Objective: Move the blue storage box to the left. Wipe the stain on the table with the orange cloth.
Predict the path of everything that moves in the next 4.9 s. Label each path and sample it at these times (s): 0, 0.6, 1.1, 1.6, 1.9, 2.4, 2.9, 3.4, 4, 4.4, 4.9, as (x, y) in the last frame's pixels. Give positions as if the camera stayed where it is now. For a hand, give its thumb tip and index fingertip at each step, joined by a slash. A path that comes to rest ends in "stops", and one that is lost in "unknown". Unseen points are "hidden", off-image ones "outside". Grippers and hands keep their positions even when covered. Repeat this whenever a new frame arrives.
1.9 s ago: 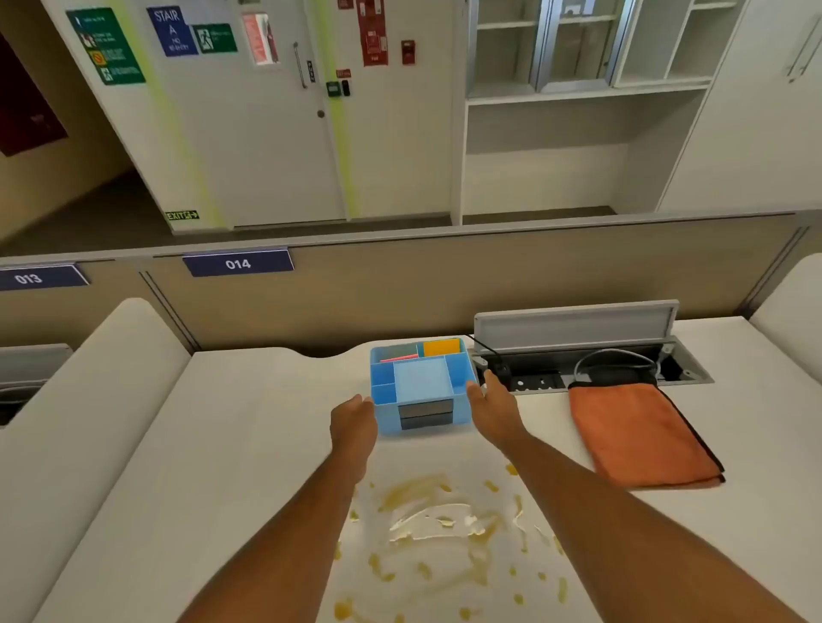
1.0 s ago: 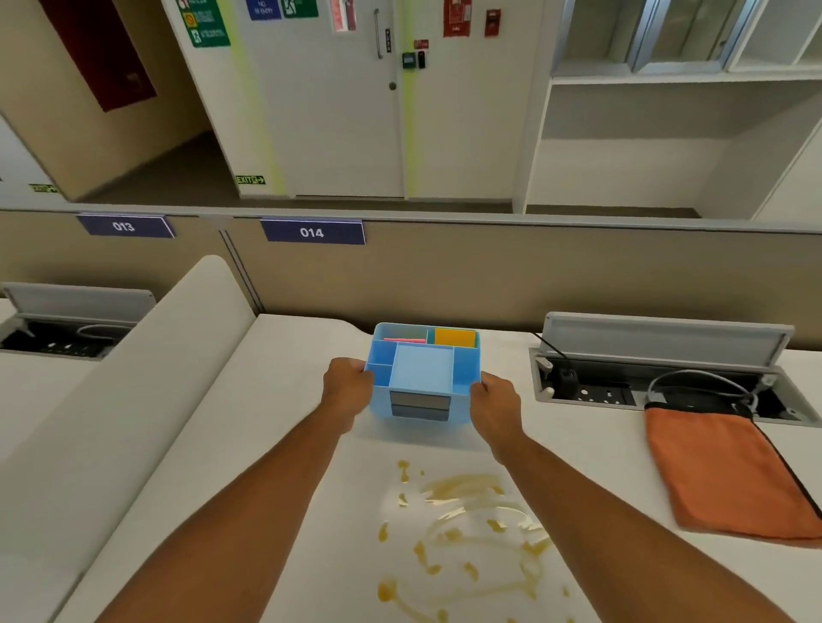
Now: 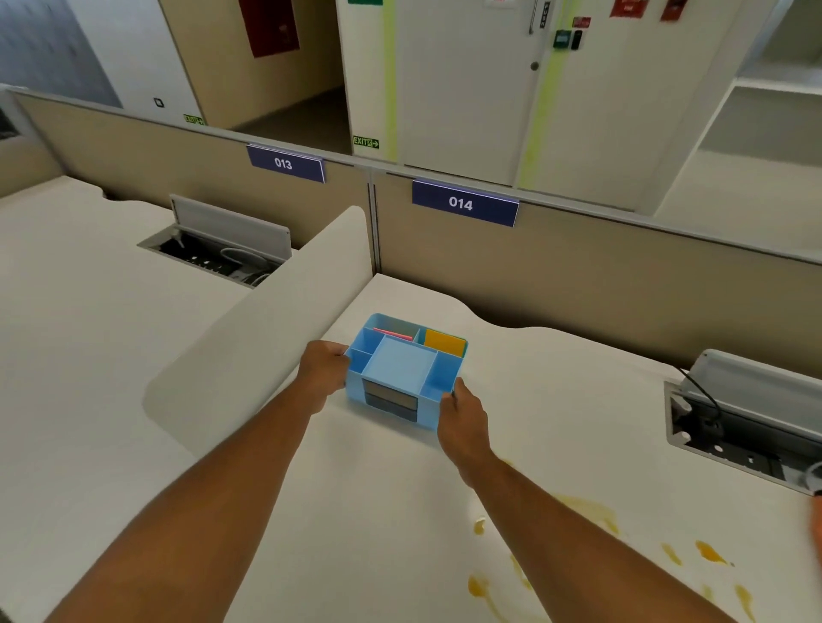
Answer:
orange cloth with black trim: (817, 529) (817, 529) (817, 529) (817, 529) outside outside (811, 603) (790, 598) outside outside outside
left hand: (354, 356)/(356, 358) (350, 360)/(350, 366) (411, 332)/(399, 314) (559, 392)/(545, 380) (636, 465)/(630, 469) outside outside (724, 506)/(710, 513) (480, 485)/(476, 480) (444, 492)/(433, 456) (447, 502)/(426, 453)
right hand: (446, 389)/(444, 383) (441, 389)/(450, 380) (528, 387)/(539, 373) (799, 532)/outside outside outside outside outside/(804, 563) (809, 611)/(783, 563) (737, 579)/(783, 545) outside/(768, 598)

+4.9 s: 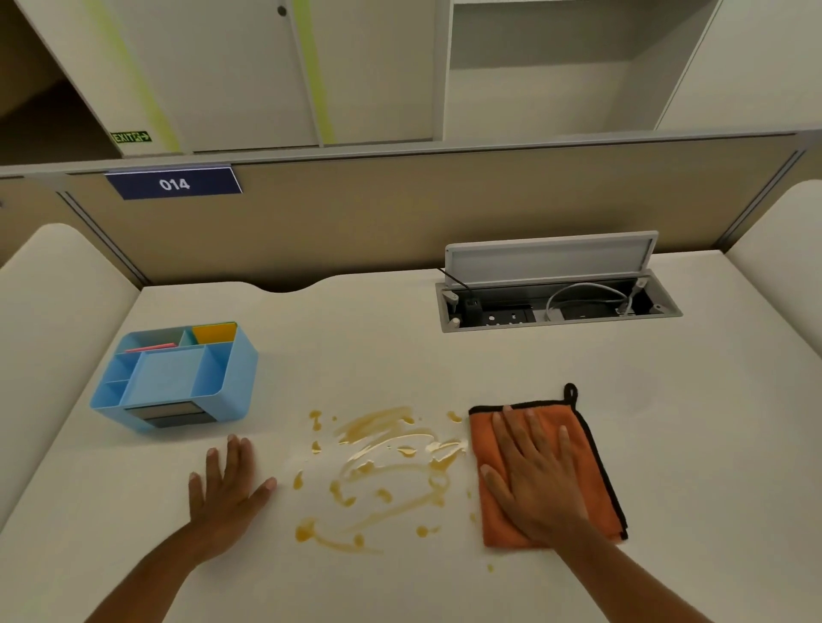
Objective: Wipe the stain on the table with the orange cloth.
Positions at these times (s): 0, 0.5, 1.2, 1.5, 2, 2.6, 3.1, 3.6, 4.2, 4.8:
orange cloth with black trim: (546, 474) (521, 491) (483, 488) (521, 470) (453, 497) (418, 467) (442, 452) (426, 473) (374, 447) (339, 450)
left hand: (267, 476)/(238, 443) (271, 477)/(244, 443) (264, 471)/(242, 446) (267, 472)/(246, 443) (273, 481)/(246, 442) (266, 494)/(244, 445) (256, 518)/(244, 448) (256, 520)/(244, 448) (239, 537)/(237, 453) (224, 551)/(224, 461)
right hand: (489, 464)/(503, 414) (467, 478)/(475, 433) (431, 478)/(433, 435) (470, 450)/(480, 412) (398, 497)/(397, 454) (358, 467)/(365, 430) (385, 442)/(398, 410) (367, 483)/(370, 446) (315, 459)/(316, 427) (274, 463)/(281, 428)

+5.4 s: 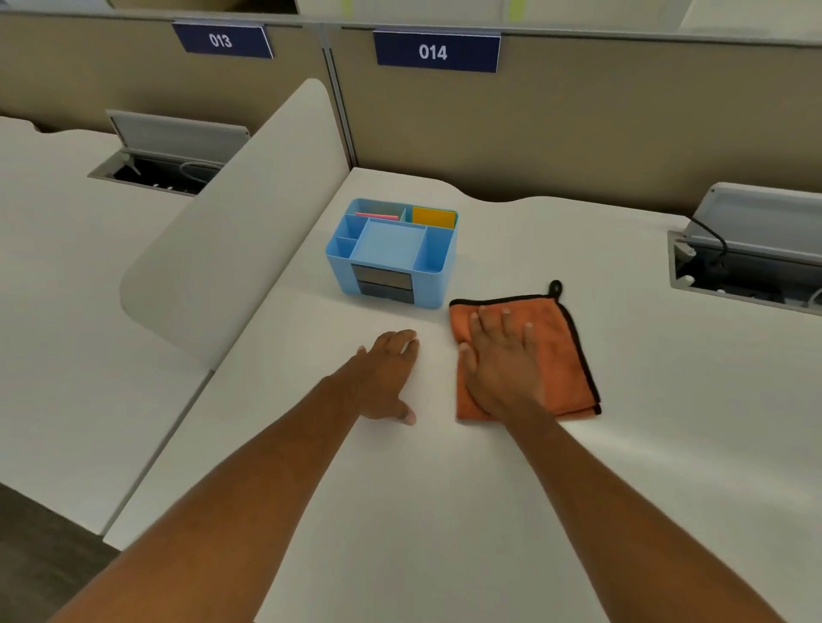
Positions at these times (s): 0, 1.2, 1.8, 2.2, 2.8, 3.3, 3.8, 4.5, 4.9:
orange cloth with black trim: (524, 357) (564, 381) (580, 418) (475, 425) (723, 465) (659, 486) (514, 456) (546, 345) (672, 354)
left hand: (414, 417)/(415, 335) (377, 426)/(383, 335) (380, 428)/(377, 330) (380, 432)/(375, 332) (381, 438)/(377, 338) (379, 433)/(376, 335) (377, 427)/(373, 332) (380, 425)/(375, 330) (384, 429)/(380, 330)
right hand: (469, 347)/(478, 318) (511, 363)/(521, 331) (527, 410)/(534, 376) (419, 424)/(422, 379) (665, 458)/(678, 412) (593, 516)/(599, 466) (428, 454)/(425, 410) (484, 329)/(489, 294) (620, 324)/(632, 292)

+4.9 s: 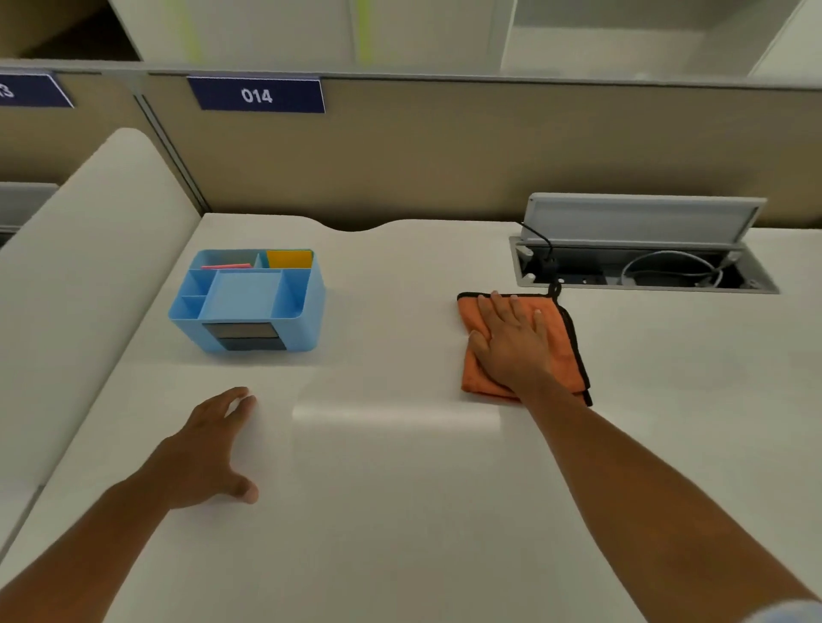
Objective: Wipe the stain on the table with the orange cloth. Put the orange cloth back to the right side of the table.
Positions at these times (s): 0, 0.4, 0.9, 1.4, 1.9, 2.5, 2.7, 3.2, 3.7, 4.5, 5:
orange cloth with black trim: (524, 347) (632, 380) (642, 478) (609, 523) (587, 514) (583, 518) (582, 519) (578, 515) (598, 478) (652, 331) (631, 350)
left hand: (266, 495)/(249, 387) (269, 499)/(250, 390) (263, 509)/(246, 399) (271, 500)/(243, 398) (610, 558)/(565, 521) (587, 600)/(569, 584) (612, 576)/(560, 570) (604, 579)/(587, 581) (651, 550)/(634, 515) (692, 341)/(677, 310) (669, 368)/(652, 338)
right hand: (479, 330)/(485, 298) (597, 359)/(607, 329) (606, 471)/(620, 423) (573, 521)/(590, 465) (718, 587)/(748, 615) outside (719, 612)/(752, 617) (718, 607)/(719, 615) (766, 537)/(792, 545) (788, 317)/(803, 316) (739, 338)/(763, 327)

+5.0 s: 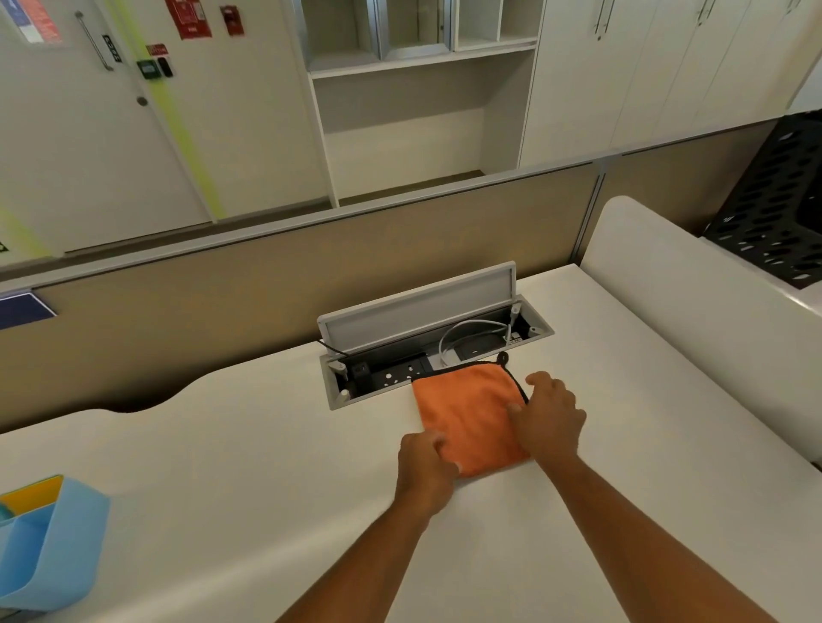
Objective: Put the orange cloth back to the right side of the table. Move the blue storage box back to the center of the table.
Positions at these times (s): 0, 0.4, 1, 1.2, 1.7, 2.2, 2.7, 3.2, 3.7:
blue storage box: (41, 545) (41, 545) (41, 545) (41, 545) (41, 545) (41, 545) (25, 553) (112, 489) (241, 436)
orange cloth with black trim: (473, 417) (478, 414) (480, 416) (485, 410) stops
left hand: (458, 464)/(444, 432) (495, 490)/(460, 435) (472, 504)/(445, 443) (421, 492)/(398, 447) (165, 542)/(163, 514) outside outside outside (139, 484)/(149, 481)
right hand: (513, 404)/(528, 386) (463, 442)/(472, 406) (453, 440)/(474, 400) (415, 453)/(438, 410) (234, 523)/(269, 463) (28, 595)/(80, 521) (22, 602)/(59, 550) (120, 526)/(144, 477) (262, 464)/(269, 428)

